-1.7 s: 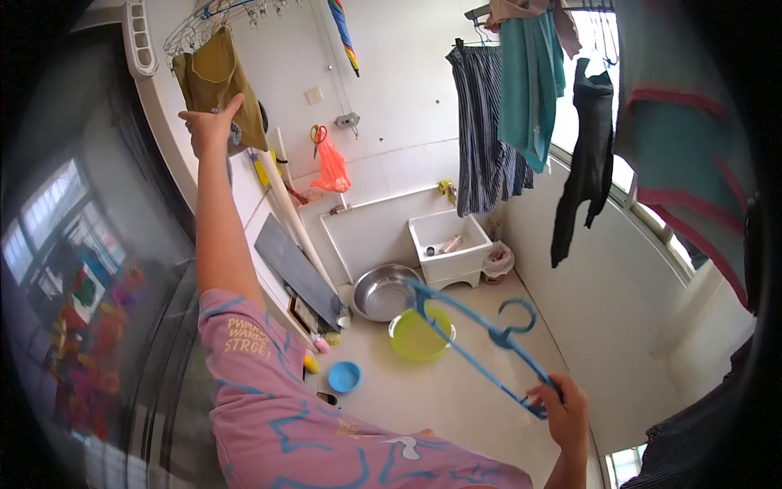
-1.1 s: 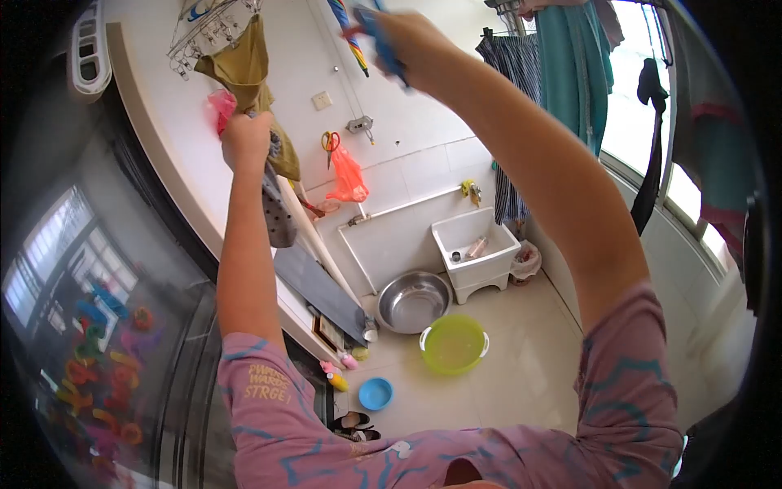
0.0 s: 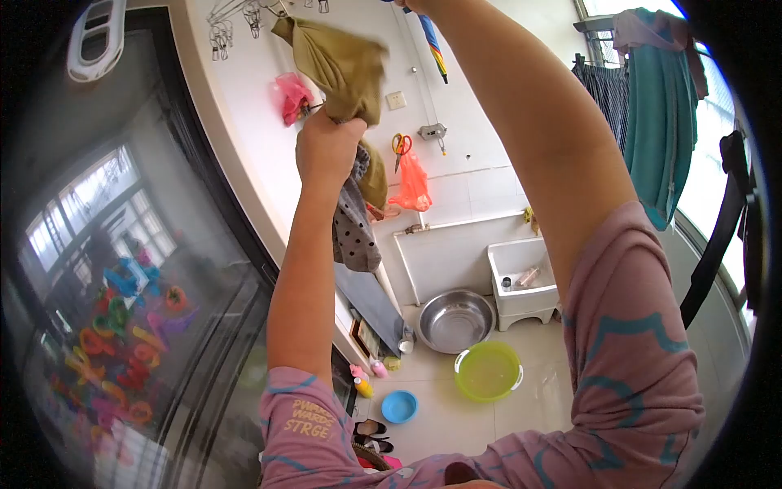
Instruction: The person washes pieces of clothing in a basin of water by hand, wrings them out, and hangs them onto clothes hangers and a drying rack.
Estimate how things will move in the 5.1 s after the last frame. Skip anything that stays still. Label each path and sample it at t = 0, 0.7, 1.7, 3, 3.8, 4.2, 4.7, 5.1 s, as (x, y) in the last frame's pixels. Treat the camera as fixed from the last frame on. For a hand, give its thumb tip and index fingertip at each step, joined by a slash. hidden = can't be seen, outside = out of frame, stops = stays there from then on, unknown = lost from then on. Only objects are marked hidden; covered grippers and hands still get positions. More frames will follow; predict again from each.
blue plastic clothes hanger: (393, 2) (318, 11) hidden (605, 323) (655, 380) (652, 386) (647, 417) (646, 413)
mustard-yellow underwear: (345, 73) (370, 90) hidden (562, 385) (600, 434) (607, 410) (595, 380) (613, 401)
grey polka-dot garment: (353, 220) (358, 235) hidden (503, 419) (552, 433) (562, 411) (570, 376) (584, 391)
left hand: (357, 119)/(349, 112) (376, 123)/(361, 111) unknown
right hand: outside outside/(293, 3) unknown

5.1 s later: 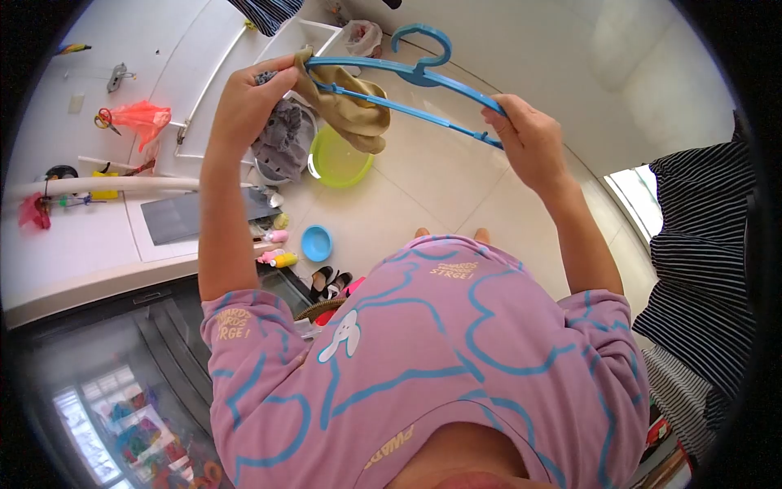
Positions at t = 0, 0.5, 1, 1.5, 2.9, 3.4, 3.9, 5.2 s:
blue plastic clothes hanger: (413, 83) (436, 63) (501, 59) hidden (324, 60) (323, 67) (322, 68) (395, 112)
mustard-yellow underwear: (346, 108) (332, 111) (341, 103) (341, 68) (354, 108) (343, 119) (340, 121) (393, 140)
grey polka-dot garment: (283, 137) (266, 104) (253, 109) (205, 115) (231, 141) (227, 152) (225, 156) (333, 153)
left hand: (296, 71)/(299, 61) (300, 61)/(307, 39) (282, 38)/(284, 21) (214, 60)/(217, 51) (237, 93)/(236, 82) (234, 105)/(234, 96) (233, 109)/(234, 98) (318, 93)/(316, 93)
right hand: (487, 112)/(493, 110) (550, 92)/(526, 87) (414, 131)/(397, 96) (489, 39)/(472, 32) (468, 109)/(472, 99) (466, 104)/(458, 96) (460, 106)/(450, 100) (404, 127)/(408, 116)

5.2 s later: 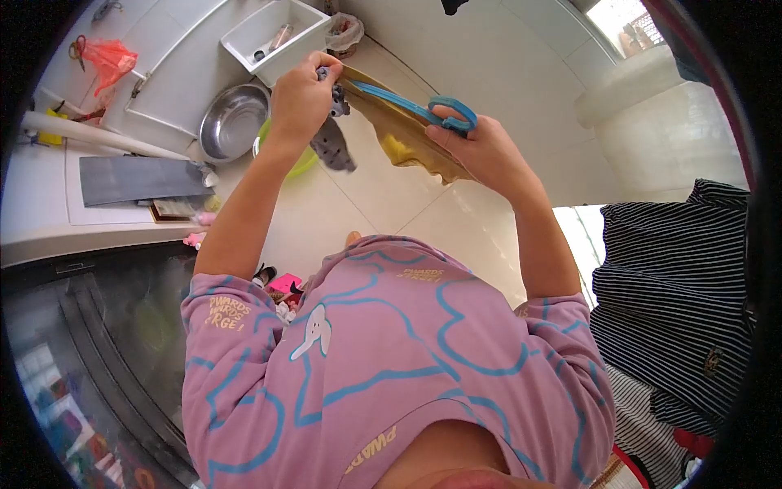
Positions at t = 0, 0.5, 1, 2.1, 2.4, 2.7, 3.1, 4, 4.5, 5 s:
blue plastic clothes hanger: (422, 111) (450, 86) (423, 95) (440, 40) (411, 72) (409, 89) (421, 104) (431, 105) (435, 53) (415, 73)
mustard-yellow underwear: (407, 137) (383, 130) (396, 143) (400, 116) (396, 132) (400, 143) (405, 149) (412, 157) (417, 109) (374, 139)
grey polka-dot garment: (332, 134) (302, 123) (315, 117) (306, 107) (317, 143) (313, 146) (313, 142) (284, 155) (292, 143) (270, 147)
left hand: (341, 67)/(335, 66) (305, 54)/(299, 57) (323, 56)/(314, 56) (316, 38)/(303, 39) (335, 62)/(317, 56) (327, 77)/(323, 71) (302, 80)/(306, 80) (341, 126)/(357, 97) (329, 103)/(316, 103) (301, 102)/(306, 94)
right hand: (431, 128)/(429, 119) (461, 104)/(448, 98) (434, 116)/(425, 117) (468, 57)/(450, 66) (429, 89)/(421, 96) (418, 106)/(416, 113) (435, 118)/(438, 122) (460, 121)/(456, 126) (500, 87)/(502, 70) (425, 127)/(428, 110)

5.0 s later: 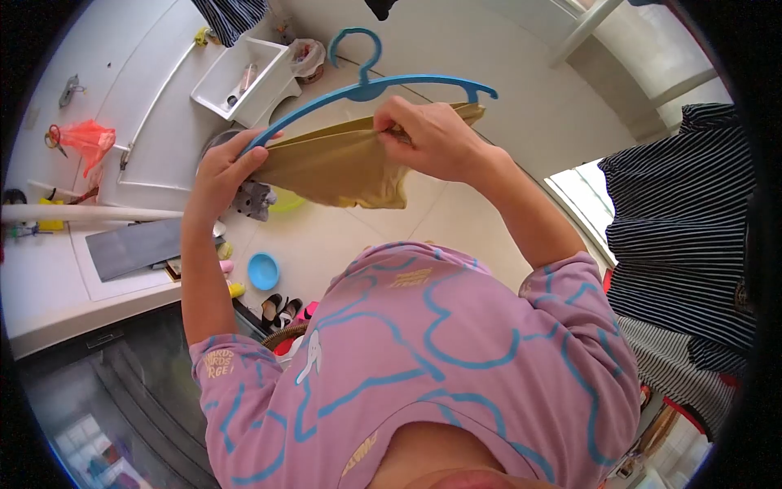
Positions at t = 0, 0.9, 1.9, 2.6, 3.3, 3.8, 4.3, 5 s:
blue plastic clothes hanger: (364, 88) (313, 130) (260, 93) (306, 20) (340, 63) (329, 134) (290, 156) (259, 181)
mustard-yellow underwear: (342, 165) (338, 188) (328, 165) (322, 116) (345, 123) (329, 175) (291, 197) (263, 191)
grey polka-dot garment: (250, 198) (230, 229) (209, 223) (226, 191) (179, 224) (239, 284) (197, 293) (229, 233)
left hand: (265, 149)/(270, 139) (214, 201)/(219, 187) (181, 186)/(186, 174) (167, 129)/(196, 106) (161, 178)/(150, 162) (266, 427)/(265, 431) (222, 387)/(219, 389) (221, 205)/(209, 195)
right hand: (387, 139)/(385, 122) (453, 140)/(455, 133) (466, 49)/(432, 57) (427, 19)/(428, 23) (443, 78)/(445, 75) (394, 150)/(399, 149) (343, 166)/(350, 164) (302, 157)/(303, 150)

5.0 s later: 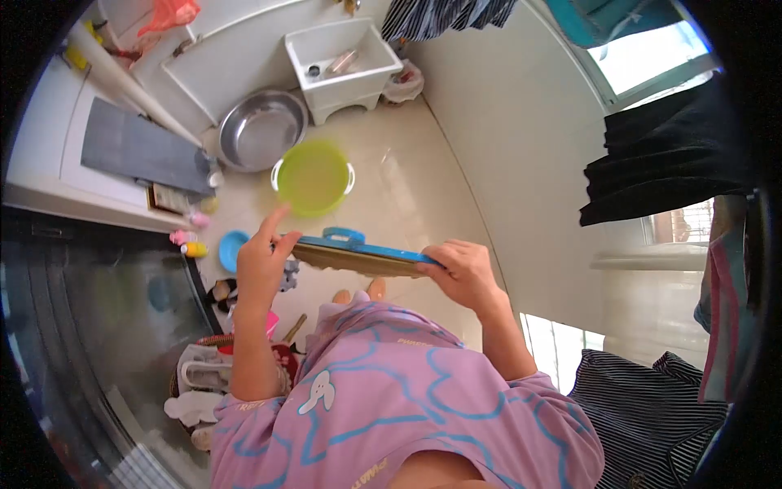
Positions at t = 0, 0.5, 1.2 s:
blue plastic clothes hanger: (360, 248) (328, 157) (260, 86)
mustard-yellow underwear: (358, 263) (344, 175) (263, 91)
left hand: (295, 235)/(284, 210) (290, 171)/(283, 162) (218, 105)/(209, 108)
right hand: (423, 264)/(428, 258) (377, 162)/(385, 159) outside

